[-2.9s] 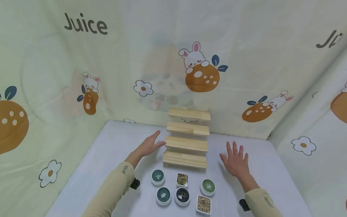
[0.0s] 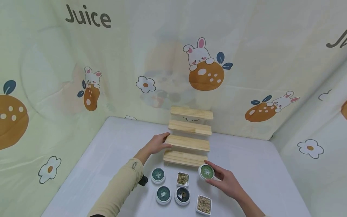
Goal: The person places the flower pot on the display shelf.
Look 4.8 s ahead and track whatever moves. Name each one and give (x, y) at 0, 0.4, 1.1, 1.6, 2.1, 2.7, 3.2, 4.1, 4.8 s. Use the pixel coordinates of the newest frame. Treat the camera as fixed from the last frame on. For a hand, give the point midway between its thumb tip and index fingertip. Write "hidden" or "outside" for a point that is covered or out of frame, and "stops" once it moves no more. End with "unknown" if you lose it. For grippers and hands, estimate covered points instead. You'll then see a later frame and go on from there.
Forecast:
round white pot with light green top: (207, 172) (201, 156) (197, 143) (196, 132) (196, 126) (193, 117) (189, 111) (186, 109) (185, 108)
right hand: (210, 168) (205, 153) (201, 139) (202, 129) (200, 122) (199, 113) (191, 111) (188, 107) (188, 106)

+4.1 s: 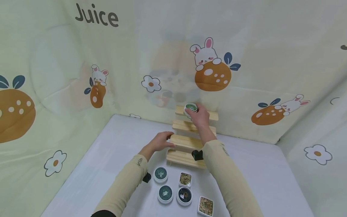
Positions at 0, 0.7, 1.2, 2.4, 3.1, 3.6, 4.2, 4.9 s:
right hand: (193, 108) (193, 106) (193, 107) (205, 129) (206, 136) (206, 141) (209, 150) (209, 168)

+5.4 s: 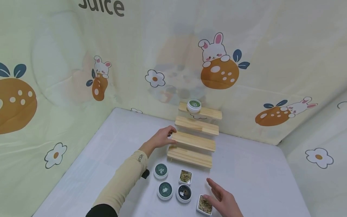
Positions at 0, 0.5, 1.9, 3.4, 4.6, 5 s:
square white pot with tan pebbles: (205, 205) (205, 204) (210, 189) (219, 132) (216, 113) (213, 111)
right hand: (209, 183) (207, 192) (212, 182) (223, 129) (220, 110) (217, 109)

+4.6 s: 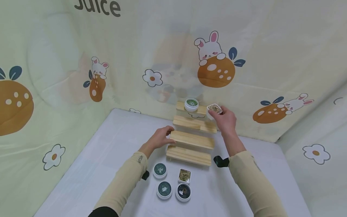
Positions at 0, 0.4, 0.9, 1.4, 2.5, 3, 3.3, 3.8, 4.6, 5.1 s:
right hand: (218, 108) (214, 108) (214, 106) (213, 107) (213, 108) (216, 108) (220, 112) (218, 121) (206, 138) (198, 149)

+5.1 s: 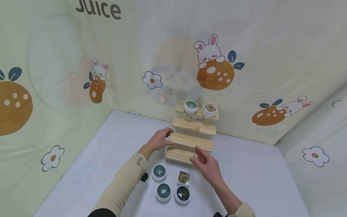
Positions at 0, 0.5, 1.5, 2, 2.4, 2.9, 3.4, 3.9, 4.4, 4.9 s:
square white pot with dark mixed pebbles: (184, 178) (184, 178) (184, 178) (184, 178) (184, 177) (184, 177) (185, 175) (186, 167) (189, 157) (190, 146)
right hand: (198, 151) (194, 159) (188, 172) (187, 173) (186, 172) (186, 173) (188, 171) (189, 162) (192, 153) (194, 143)

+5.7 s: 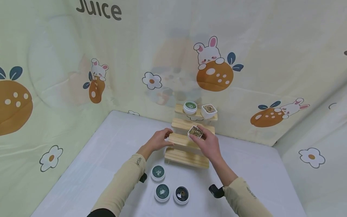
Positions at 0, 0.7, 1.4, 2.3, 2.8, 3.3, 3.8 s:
square white pot with dark mixed pebbles: (195, 133) (194, 126) (189, 123) stops
right hand: (199, 130) (197, 122) (193, 119) (193, 118) (192, 118) (194, 121) (201, 131)

